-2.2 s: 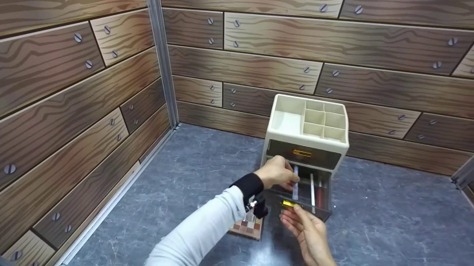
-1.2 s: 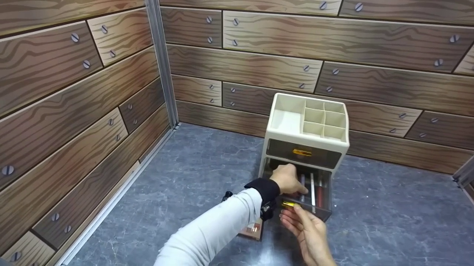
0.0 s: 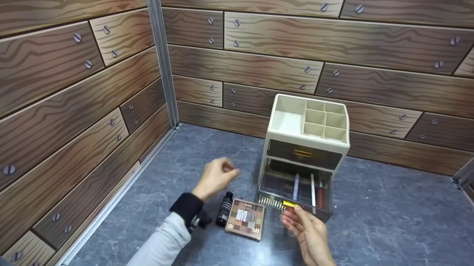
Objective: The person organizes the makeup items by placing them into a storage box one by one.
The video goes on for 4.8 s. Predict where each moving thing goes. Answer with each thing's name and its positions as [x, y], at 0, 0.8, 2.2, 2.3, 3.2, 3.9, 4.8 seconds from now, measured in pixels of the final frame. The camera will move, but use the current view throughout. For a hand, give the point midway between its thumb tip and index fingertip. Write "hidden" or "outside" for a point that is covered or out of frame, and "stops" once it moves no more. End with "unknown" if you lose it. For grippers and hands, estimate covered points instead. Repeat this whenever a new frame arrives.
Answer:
small black bottle: [224, 209] [225, 208] [275, 177] [280, 178] [291, 183] [293, 184] [288, 177]
left hand: [245, 174] [233, 207] [285, 175] [289, 175] [294, 182] [297, 180] [278, 120]

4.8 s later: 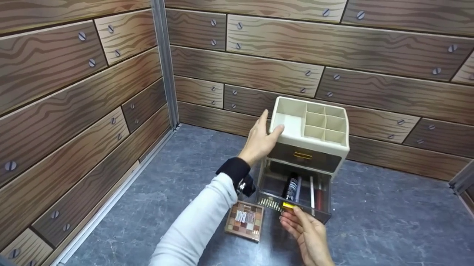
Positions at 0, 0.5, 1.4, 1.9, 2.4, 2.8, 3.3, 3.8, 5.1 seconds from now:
smoky drawer with gold handle: [295, 194] [295, 193] [295, 188] [295, 184] [297, 180] [297, 177] stops
right hand: [296, 209] [297, 209] [298, 201] [299, 192] [301, 184] [301, 180] [301, 175] [301, 175] [297, 192]

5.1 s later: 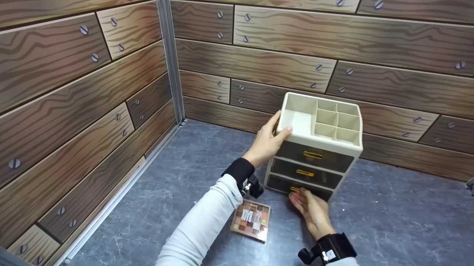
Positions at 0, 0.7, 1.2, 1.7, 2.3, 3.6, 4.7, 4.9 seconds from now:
eyeshadow palette: [251, 219] [251, 219] [251, 219] [251, 219] [251, 219] [253, 222] [250, 225] [247, 229]
smoky drawer with gold handle: [298, 189] [298, 198] [298, 203] [297, 207] stops
left hand: [291, 123] [291, 123] [291, 123] [291, 123] [289, 129] [260, 218] [256, 228] [253, 230]
right hand: [305, 192] [302, 206] [301, 215] [300, 222] stops

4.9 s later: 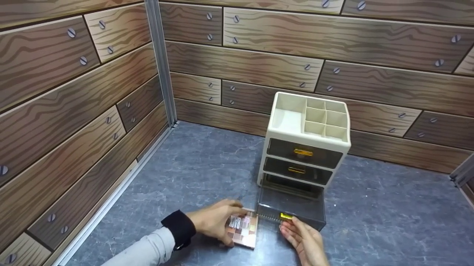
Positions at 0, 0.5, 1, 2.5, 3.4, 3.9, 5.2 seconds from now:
eyeshadow palette: [242, 228] [241, 223] [254, 208] [293, 196] [296, 200] [293, 201] [291, 192]
left hand: [248, 228] [246, 225] [258, 211] [295, 198] [299, 203] [296, 203] [280, 123]

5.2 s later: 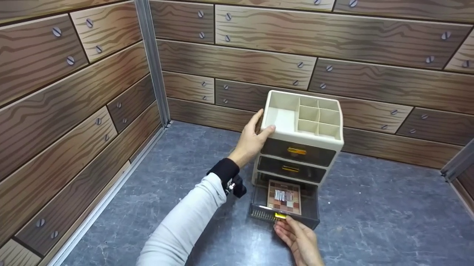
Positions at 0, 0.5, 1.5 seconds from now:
smoky drawer with gold handle: [285, 204] [285, 202] [286, 191]
right hand: [290, 219] [290, 215] [291, 197]

